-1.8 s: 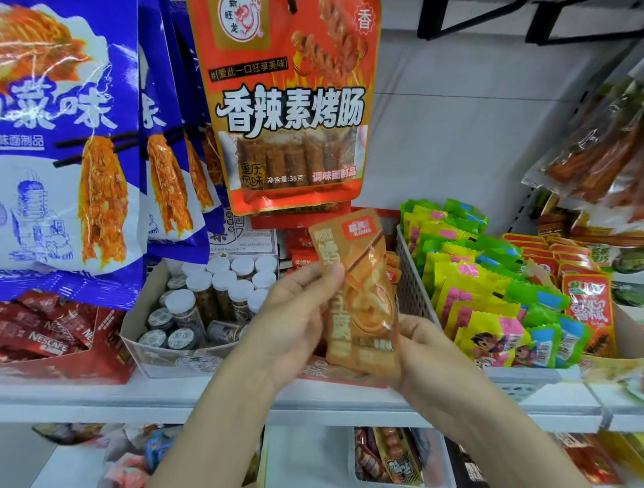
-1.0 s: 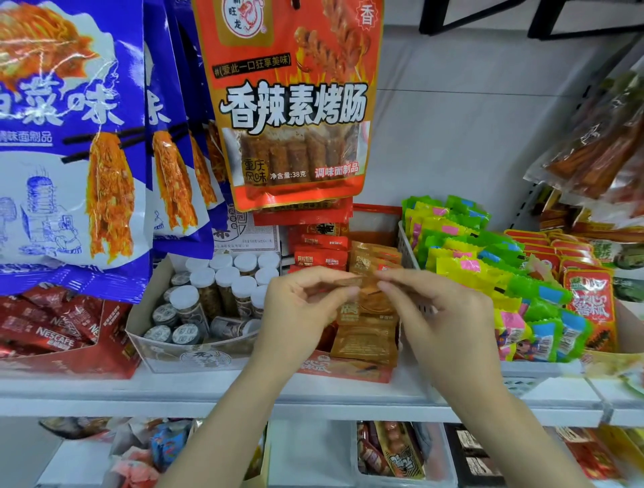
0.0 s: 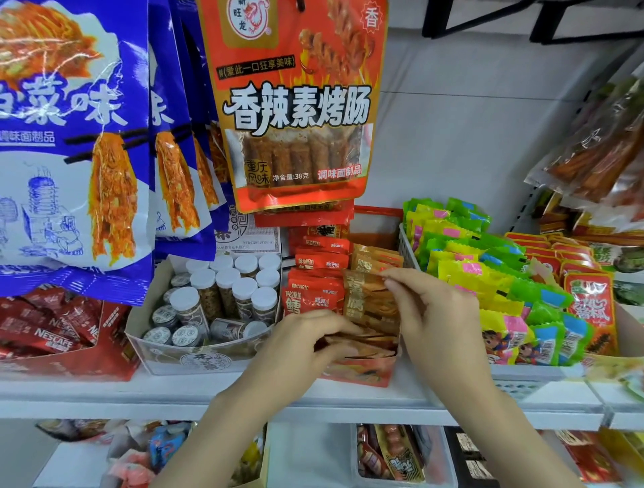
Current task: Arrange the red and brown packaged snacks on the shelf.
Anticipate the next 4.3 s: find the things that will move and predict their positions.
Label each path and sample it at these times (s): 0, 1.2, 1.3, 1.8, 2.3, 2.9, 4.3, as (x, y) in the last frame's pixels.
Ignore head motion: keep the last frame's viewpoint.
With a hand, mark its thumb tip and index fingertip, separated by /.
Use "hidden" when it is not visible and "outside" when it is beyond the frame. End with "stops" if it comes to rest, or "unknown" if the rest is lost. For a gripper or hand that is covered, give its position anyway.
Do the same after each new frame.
brown tofu snack packet: hidden (370, 283) (369, 283) (369, 283) (368, 277) (368, 278) (399, 258)
left hand: (358, 346)/(366, 329) (349, 351)/(369, 332) (344, 352)/(369, 332) (344, 351)/(367, 334) (356, 341)/(362, 337) (345, 307)/(355, 309) (389, 294)/(409, 296)
right hand: (393, 282)/(382, 275) (387, 283)/(379, 273) (387, 286)/(379, 275) (387, 280)/(379, 270) (374, 256)/(379, 249) (381, 234)/(382, 232) (397, 227)/(377, 218)

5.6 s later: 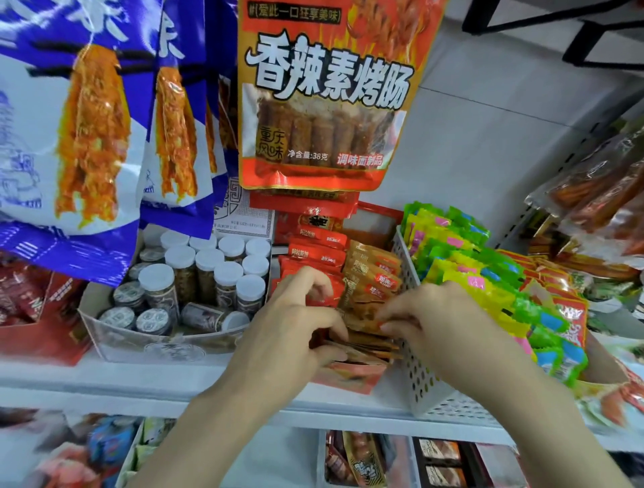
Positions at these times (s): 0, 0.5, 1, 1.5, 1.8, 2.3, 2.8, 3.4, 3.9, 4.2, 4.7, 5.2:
brown tofu snack packet: (372, 277) (372, 277) (365, 283) (368, 273) (387, 282) (400, 265) (398, 253) (383, 266) (399, 250) (388, 268) (389, 264) (362, 326)
left hand: (348, 355)/(346, 342) (353, 357)/(364, 312) (353, 354)/(355, 330) (353, 348)/(355, 332) (372, 365)/(360, 337) (371, 293)/(373, 286) (323, 223)/(397, 260) (363, 274)/(368, 268) (401, 271)/(423, 279) (366, 283)/(363, 268) (375, 395)/(367, 335) (349, 362)/(345, 338)
right hand: (376, 314)/(366, 314) (368, 305)/(371, 332) (367, 297)/(372, 281) (380, 254)/(385, 249) (405, 252)/(410, 248) (429, 217)/(430, 214) (441, 207)/(426, 208) (422, 220)/(410, 219) (438, 205)/(417, 197) (440, 209)/(404, 235) (422, 244)/(432, 253) (394, 324)/(380, 323)

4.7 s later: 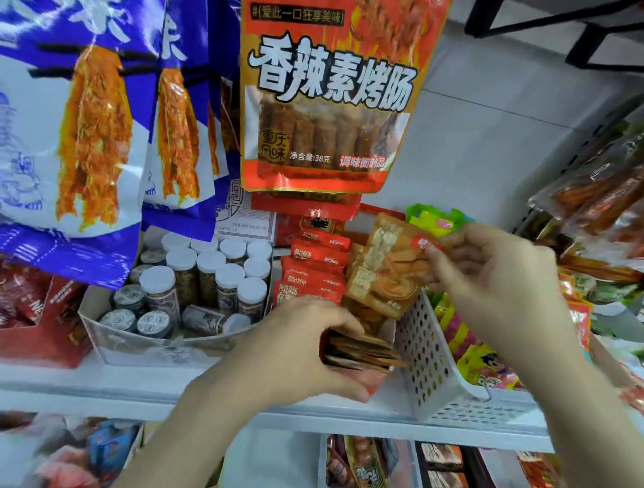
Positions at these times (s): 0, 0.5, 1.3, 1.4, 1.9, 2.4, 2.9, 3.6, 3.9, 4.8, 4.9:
brown tofu snack packet: (392, 267) (366, 329) hidden hidden hidden hidden hidden hidden hidden hidden hidden
brown tofu snack packet: hidden (370, 282) (365, 278) (366, 277) (382, 265) (416, 265) (423, 270) (389, 284) (383, 280) (376, 268) (378, 272)
bunch of brown snack packets: (360, 351) (354, 353) (352, 352) (354, 351) (355, 349) (383, 353) stops
left hand: (378, 400)/(369, 338) (352, 366)/(347, 341) (357, 358)/(362, 330) (357, 359)/(362, 329) (365, 346)/(358, 332) (370, 297)/(370, 291) (369, 296)/(377, 297) (369, 283)/(380, 272) (363, 277)/(359, 265) (356, 272)/(356, 269) (359, 275)/(356, 276)
right hand: (425, 246)/(436, 256) (396, 327)/(382, 326) (363, 305)/(372, 297) (356, 313)/(365, 305) (396, 236)/(401, 231) (441, 214)/(440, 204) (448, 213)/(449, 214) (443, 203)/(406, 198) (415, 235)/(400, 229) (446, 209)/(411, 225) (424, 226)/(399, 235)

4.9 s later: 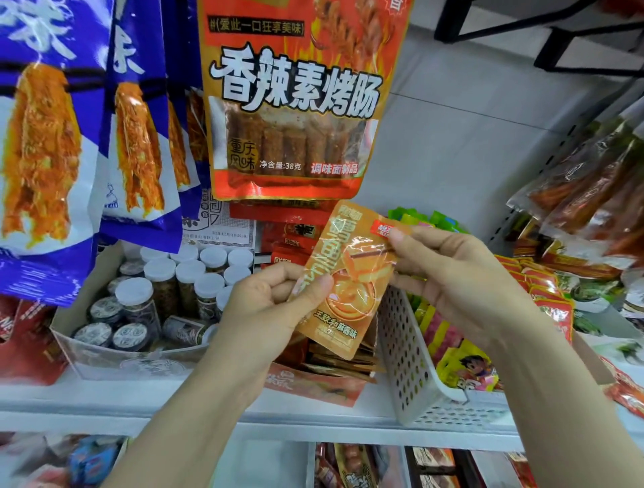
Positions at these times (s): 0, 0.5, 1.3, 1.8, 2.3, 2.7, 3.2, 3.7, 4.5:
brown tofu snack packet: (349, 278) (377, 265) (349, 329) hidden hidden hidden hidden hidden hidden
brown tofu snack packet: hidden hidden (353, 284) (351, 283) (348, 287) (379, 274) (369, 283) (339, 289) (343, 283)
left hand: (331, 282)/(330, 282) (363, 405)/(355, 326) (334, 373)/(328, 345) (336, 373)/(342, 311) (341, 375)/(348, 324) (323, 299)/(316, 293) (324, 316)/(334, 310) (337, 281)/(346, 300) (286, 276)/(320, 293)
right hand: (394, 231)/(372, 240) (401, 250)/(412, 249) (358, 324)/(345, 325) (377, 295)/(364, 268) (361, 274)/(362, 270) (401, 223)/(410, 227) (401, 227)/(399, 232) (371, 233)/(353, 228) (365, 254)/(345, 251)

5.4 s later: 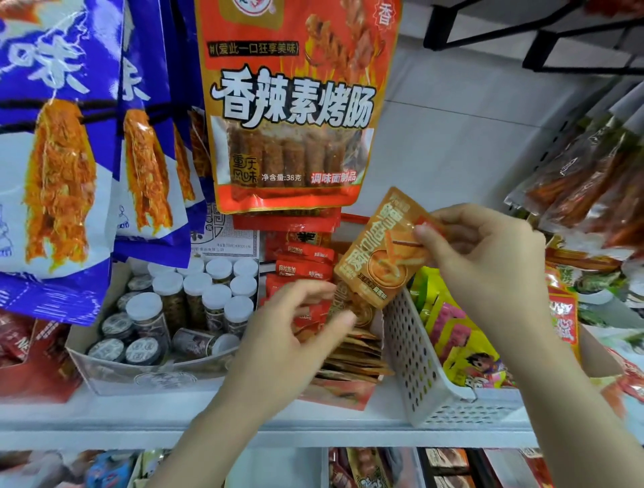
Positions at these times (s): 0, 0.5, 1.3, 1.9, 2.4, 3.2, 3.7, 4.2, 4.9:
brown tofu snack packet: (388, 249) (357, 285) hidden hidden hidden hidden hidden hidden hidden
brown tofu snack packet: hidden hidden (357, 290) (354, 288) (356, 289) (372, 282) (359, 272) (354, 289) (361, 277)
left hand: (352, 316)/(340, 285) (364, 380)/(366, 331) (362, 386)/(342, 334) (354, 379)/(344, 330) (362, 357)/(355, 307) (330, 307)/(346, 314) (295, 255)/(350, 285) (329, 308)/(329, 291) (316, 268)/(339, 269)
right hand: (415, 224)/(423, 229) (373, 267)/(376, 267) (368, 312)/(346, 308) (378, 298)/(364, 266) (367, 270)/(368, 265) (399, 229)/(391, 237) (396, 227)/(383, 231) (419, 203)/(365, 229) (393, 241)/(377, 233)

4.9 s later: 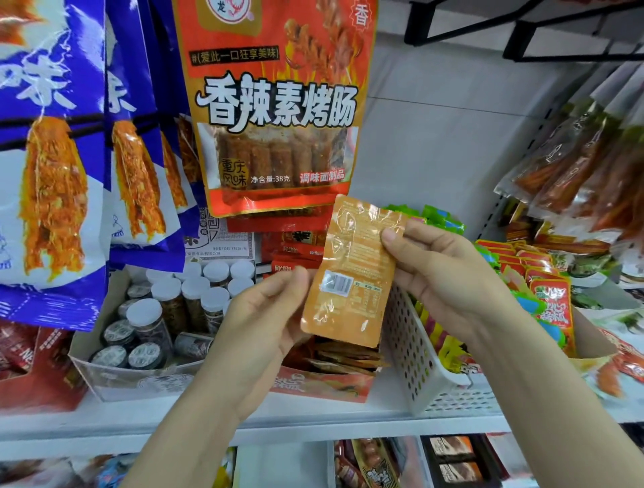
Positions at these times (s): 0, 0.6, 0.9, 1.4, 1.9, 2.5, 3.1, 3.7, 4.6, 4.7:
brown tofu snack packet: (353, 272) (350, 287) (350, 285) (382, 247) (350, 301) hidden hidden hidden hidden hidden
brown tofu snack packet: hidden hidden hidden hidden hidden (348, 284) (347, 287) (364, 283) (341, 284) (345, 294)
bunch of brown snack packets: (345, 358) (345, 358) (345, 358) (346, 338) (346, 346) (343, 345) (344, 346) (339, 362) stops
left hand: (308, 265)/(331, 265) (318, 292)/(321, 277) (313, 286)/(320, 270) (374, 361)/(348, 282) (357, 364)/(350, 310) (356, 369)/(348, 318) (349, 363)/(346, 316) (328, 301)/(338, 300) (339, 302)/(357, 312) (330, 295)/(339, 302)
right hand: (383, 235)/(368, 228) (396, 209)/(358, 229) (378, 242)/(371, 237) (408, 226)/(409, 216) (362, 296)/(347, 289) (372, 266)/(362, 239) (360, 268)/(359, 262) (388, 230)/(388, 230) (374, 233)/(353, 229) (391, 215)/(358, 229)

